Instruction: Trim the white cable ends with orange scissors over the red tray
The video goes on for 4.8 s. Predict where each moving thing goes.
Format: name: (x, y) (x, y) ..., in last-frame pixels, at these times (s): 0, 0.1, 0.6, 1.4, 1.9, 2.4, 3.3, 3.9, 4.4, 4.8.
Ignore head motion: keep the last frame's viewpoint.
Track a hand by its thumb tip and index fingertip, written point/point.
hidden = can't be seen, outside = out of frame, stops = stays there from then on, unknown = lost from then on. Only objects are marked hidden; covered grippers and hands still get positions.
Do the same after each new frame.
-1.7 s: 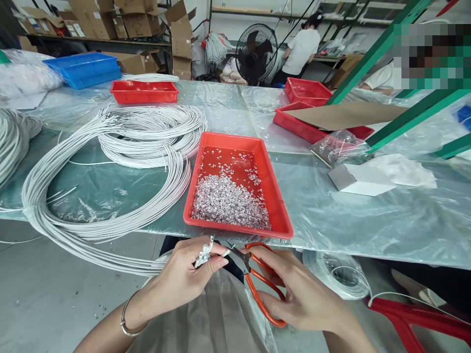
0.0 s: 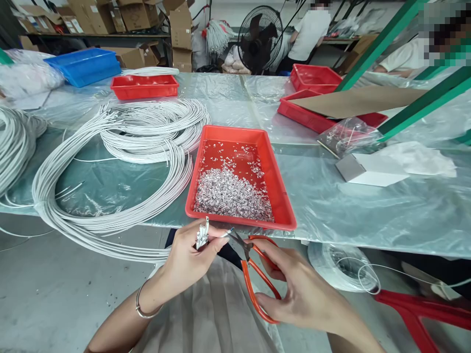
orange-handled scissors: (255, 267) (255, 266) (256, 266) (255, 269) (252, 268) (285, 247) (237, 277) (240, 268) (241, 238) (244, 242)
looped bundle of white cables: (50, 213) (50, 213) (51, 214) (49, 216) (50, 213) (50, 213) (42, 218) (43, 216) (46, 214) (42, 214)
left hand: (223, 238)/(226, 238) (223, 238)/(226, 239) (224, 240)/(229, 245) (220, 243)/(226, 250) (221, 244)/(227, 251) (220, 244)/(225, 246) (216, 252)/(200, 249) (210, 254)/(207, 263) (218, 251)/(219, 254) (217, 241)/(217, 244)
right hand: (265, 289)/(244, 246) (261, 284)/(243, 245) (255, 267)/(247, 241) (257, 285)/(242, 246) (255, 283)/(242, 246) (266, 249)/(269, 218) (235, 291)/(221, 259) (244, 272)/(226, 257) (220, 241)/(230, 257) (218, 242)/(220, 245)

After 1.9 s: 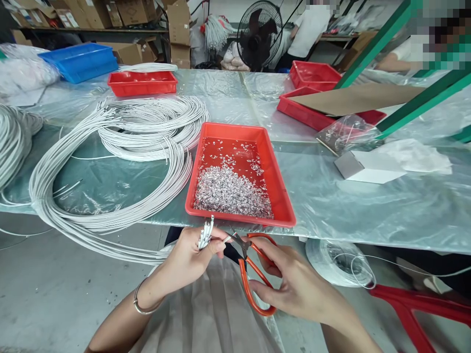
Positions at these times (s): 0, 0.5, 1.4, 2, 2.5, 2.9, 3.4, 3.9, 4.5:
orange-handled scissors: (252, 264) (285, 243) (237, 273) (240, 264) (241, 235) (244, 238) (244, 240) (259, 191) (236, 253)
looped bundle of white cables: (47, 210) (47, 210) (38, 215) (40, 214) (43, 211) (39, 212) (40, 211) (30, 213) (27, 216)
left hand: (221, 240)/(227, 247) (220, 240)/(226, 242) (217, 249)/(200, 246) (211, 250)/(207, 259) (218, 247)/(219, 250) (217, 238)/(217, 241) (219, 243)/(218, 248) (208, 232)/(212, 230) (207, 228)/(199, 233)
right hand: (255, 278)/(242, 242) (266, 245)/(270, 214) (235, 286)/(221, 255) (244, 268)/(226, 253) (221, 238)/(231, 253) (218, 239)/(221, 241) (216, 237)/(218, 243) (247, 200)/(251, 182) (232, 261)/(225, 242)

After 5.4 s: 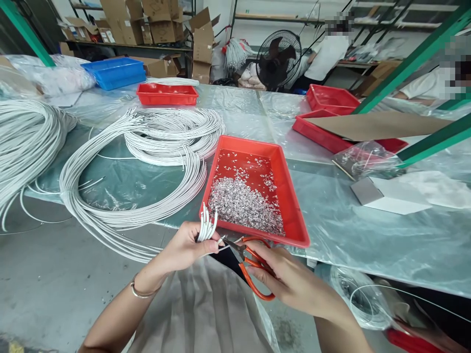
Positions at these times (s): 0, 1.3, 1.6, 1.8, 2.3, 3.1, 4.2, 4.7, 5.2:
orange-handled scissors: (250, 260) (259, 245) (257, 240) (249, 234) (275, 205) (259, 206) (267, 272) stops
left hand: (223, 244)/(219, 249) (229, 243)/(228, 247) (231, 244)/(229, 250) (232, 246)/(228, 253) (230, 240)/(232, 249) (225, 219)/(234, 224) (235, 245)/(234, 247) (237, 249)/(231, 248) (235, 253)/(228, 261)
right hand: (252, 266)/(238, 252) (229, 237)/(226, 243) (231, 238)/(228, 244) (233, 234)/(230, 247) (260, 205)/(259, 212) (258, 204)/(255, 202) (264, 281)/(249, 257) (266, 276)/(254, 265) (267, 274)/(250, 259)

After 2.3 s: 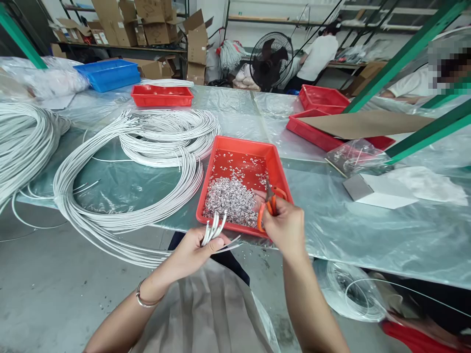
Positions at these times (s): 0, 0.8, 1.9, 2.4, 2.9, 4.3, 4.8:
orange-handled scissors: (269, 204) (254, 206) (263, 270) (263, 268) (263, 267) (267, 204) (247, 258)
looped bundle of white cables: (68, 211) (65, 211) (71, 213) (71, 214) (68, 216) (65, 215) (59, 218)
left hand: (226, 240)/(229, 249) (221, 220)/(230, 224) (231, 245)/(230, 246) (234, 248)/(228, 247) (231, 252)/(225, 261) (220, 243)/(226, 239) (221, 235)/(215, 242)
right hand: (255, 204)/(254, 211) (253, 203)/(250, 202) (260, 279)/(245, 256) (262, 274)/(250, 264) (263, 272)/(246, 257) (257, 217)/(260, 196) (245, 270)/(235, 245)

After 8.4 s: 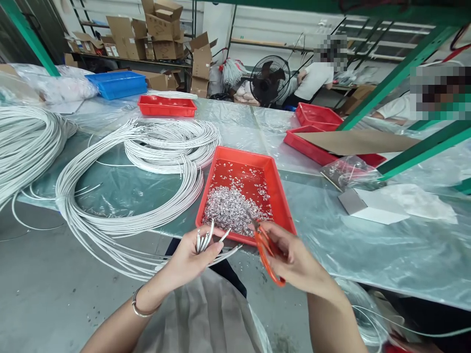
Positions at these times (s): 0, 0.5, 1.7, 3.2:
orange-handled scissors: (264, 247) (257, 265) (260, 240) hidden
left hand: (222, 241)/(224, 235) (225, 246)/(226, 243) (226, 243)/(228, 246) (220, 237)/(220, 242)
right hand: (256, 254)/(252, 231) (255, 268)/(245, 261) (240, 236)/(237, 244) unknown

